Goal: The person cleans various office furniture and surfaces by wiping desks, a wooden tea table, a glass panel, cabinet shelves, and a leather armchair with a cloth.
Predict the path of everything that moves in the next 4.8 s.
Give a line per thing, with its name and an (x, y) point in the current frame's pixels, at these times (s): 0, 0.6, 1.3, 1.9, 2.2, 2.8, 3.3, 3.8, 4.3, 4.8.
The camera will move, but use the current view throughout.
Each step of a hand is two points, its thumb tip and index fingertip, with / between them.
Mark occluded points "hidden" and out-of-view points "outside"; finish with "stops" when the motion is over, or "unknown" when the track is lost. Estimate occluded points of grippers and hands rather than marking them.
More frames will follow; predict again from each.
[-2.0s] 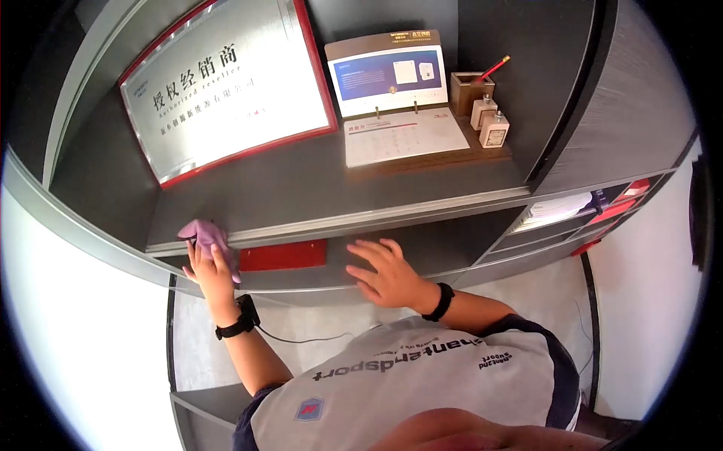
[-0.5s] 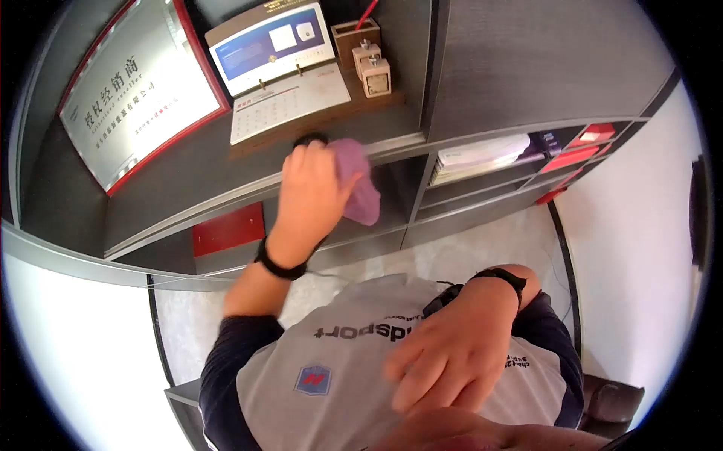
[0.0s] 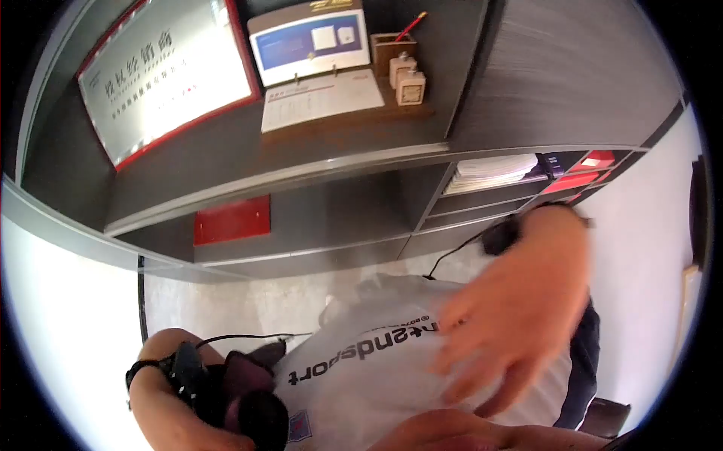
purple cleaning cloth: (246, 383) (206, 412) (312, 306) (409, 285) (430, 299) (514, 265) (622, 170) (573, 180) (515, 179) (235, 188)
left hand: (237, 413)/(245, 415) (218, 442)/(235, 447) (345, 303)/(345, 293) (420, 265)/(420, 256) (442, 291)/(443, 281) (490, 278)/(497, 233) (489, 129)/(461, 104) (486, 163)/(476, 127) (374, 297)/(362, 273) (298, 366)/(291, 360)
right hand: (513, 389)/(488, 402) outside (430, 449)/outside (558, 430)/(536, 430) (485, 447)/(482, 439) (519, 259)/(544, 236) (621, 175)/(632, 165) (578, 179)/(581, 152) (504, 178)/(530, 161) (243, 206)/(227, 189)

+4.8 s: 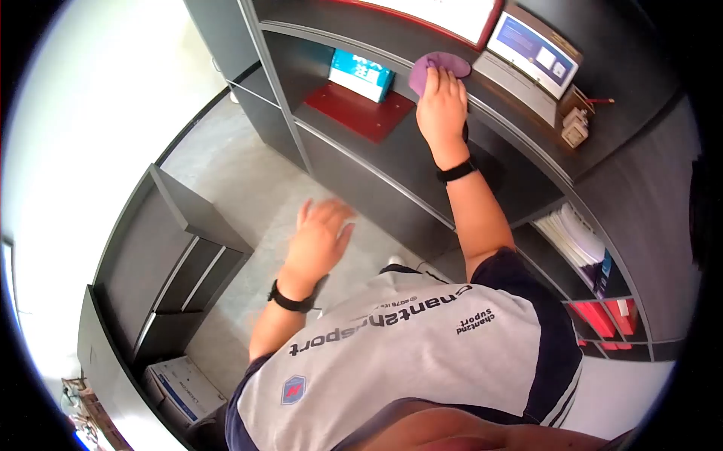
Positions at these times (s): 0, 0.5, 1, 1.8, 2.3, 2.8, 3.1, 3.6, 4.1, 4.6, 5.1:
purple cleaning cloth: (438, 70) (365, 54) (238, 105) (190, 116) (179, 142) (135, 189) (170, 221) (173, 231) (158, 200) (153, 194) (151, 184)
left hand: (349, 227)/(351, 216) (263, 168)/(259, 135) (220, 94)/(227, 67) (193, 104)/(195, 85) (176, 137)/(184, 135) (142, 193)/(138, 193) (187, 206)/(177, 218) (192, 217)/(177, 233) (163, 179)/(154, 174) (165, 184)/(157, 190) (151, 181)/(146, 187)
right hand: (430, 85)/(433, 65) (367, 66)/(369, 42) (248, 101)/(236, 95) (198, 111)/(191, 106) (183, 133)/(173, 131) (166, 141)/(160, 143) (167, 138)/(163, 142) (165, 141)/(162, 146) (162, 129)/(160, 132) (156, 126)/(154, 131) (150, 149)/(142, 159)

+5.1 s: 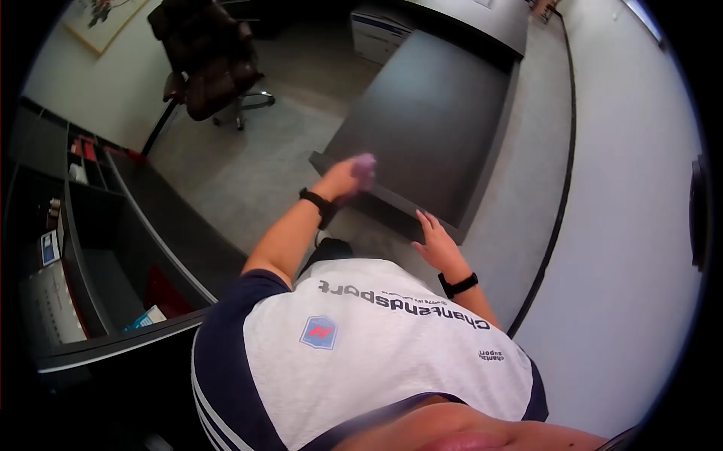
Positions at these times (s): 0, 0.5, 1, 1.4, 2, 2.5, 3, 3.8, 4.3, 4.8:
purple cleaning cloth: (361, 171) (312, 159) (382, 158) (365, 141) (299, 109) (254, 83) (224, 65) (198, 68) (207, 87) (169, 81)
left hand: (364, 178)/(373, 166) (283, 175)/(280, 157) (230, 166)/(233, 159) (212, 133)/(215, 130) (196, 118)/(195, 113) (173, 103)/(167, 102) (173, 88)/(165, 95) (172, 86)/(163, 91) (172, 86)/(162, 91) (168, 92)/(161, 94)
right hand: (416, 244)/(420, 214) (322, 162)/(312, 142) (371, 171)/(380, 160) (360, 137)/(368, 140) (297, 112)/(298, 110) (251, 83)/(255, 82) (222, 65)/(225, 62) (200, 69)/(197, 66) (202, 91)/(203, 91) (166, 87)/(163, 86)

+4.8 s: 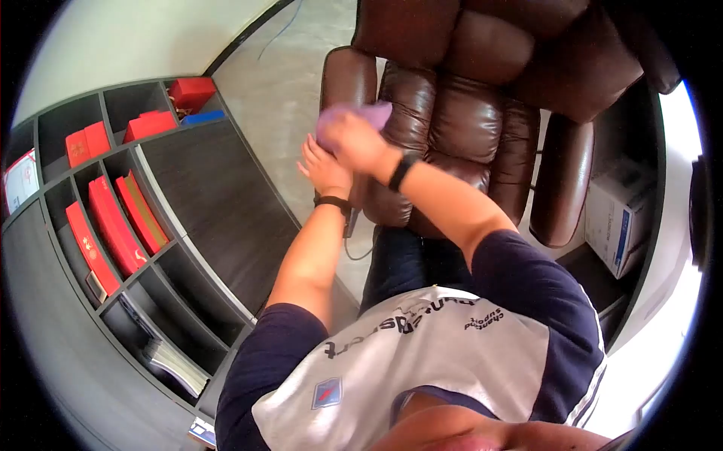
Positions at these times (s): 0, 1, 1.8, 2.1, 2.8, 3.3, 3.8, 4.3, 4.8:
purple cleaning cloth: (350, 120) outside (467, 20) (476, 74) (468, 127) (481, 169) (489, 202) (522, 139) (485, 172)
left hand: (336, 150)/(309, 137) (335, 148)/(318, 129) (331, 142)/(317, 123) (334, 143)/(319, 125) (332, 140)/(319, 121) (331, 138)/(320, 120) (329, 134)/(318, 116) (330, 136)/(319, 118) (328, 129)/(319, 110)
right hand: (339, 146)/(325, 133) outside (452, 31)/(453, 6) (485, 90)/(475, 69) (456, 147)/(449, 133) (504, 117)/(498, 99) (473, 220)/(473, 209) (521, 150)/(530, 135) (475, 303)/(476, 302)

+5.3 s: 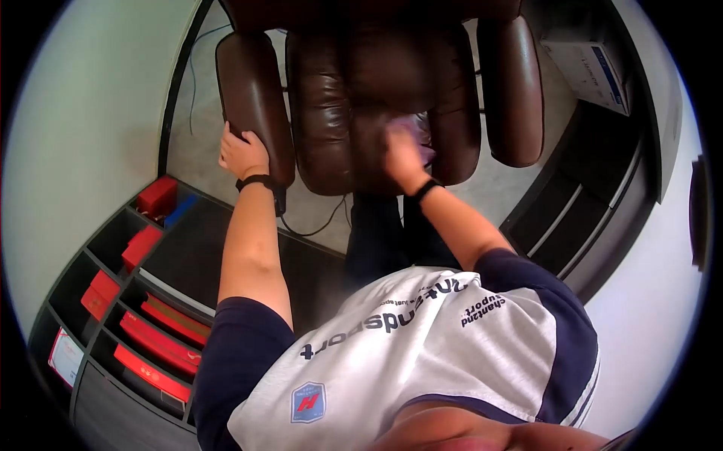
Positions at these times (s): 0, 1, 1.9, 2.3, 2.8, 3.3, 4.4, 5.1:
purple cleaning cloth: (407, 138) (351, 114) (442, 145) hidden hidden hidden (619, 166) (661, 102)
left hand: (244, 132)/(227, 124) (255, 149)/(237, 142) (255, 150)/(237, 142) (263, 142)/(237, 137) (351, 140)/(332, 128) (472, 139)/(453, 128) (591, 55)/(586, 50) unknown
right hand: (391, 150)/(386, 129) (344, 131)/(336, 110) (450, 168)/(449, 162) (512, 271)/(513, 266) (475, 279)/(474, 271) (535, 267)/(533, 261) (623, 175)/(623, 163) (660, 96)/(661, 97)

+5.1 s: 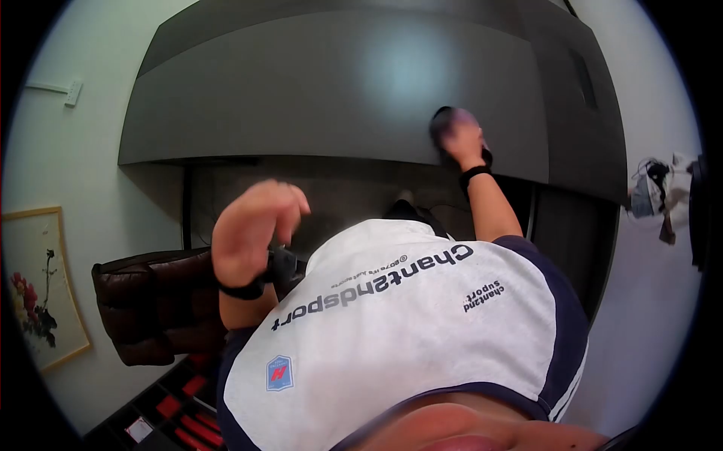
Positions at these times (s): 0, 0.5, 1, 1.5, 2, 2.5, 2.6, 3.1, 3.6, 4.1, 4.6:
purple cleaning cloth: (454, 130) (405, 86) (430, 36) (450, 19) (357, 8) (513, 28) (508, 22) (386, 14) (478, 8) outside outside
left hand: (264, 256)/(291, 203) outside (292, 99)/(285, 79) (270, 70)/(248, 55) unknown
right hand: (444, 127)/(452, 117) (416, 88)/(414, 82) (415, 49)/(428, 31) (447, 21)/(459, 22) (352, 22)/(341, 11) (504, 28)/(512, 21) (497, 21)/(509, 14) (370, 29)/(368, 12) (460, 7)/(474, 1) (392, 10)/outside outside

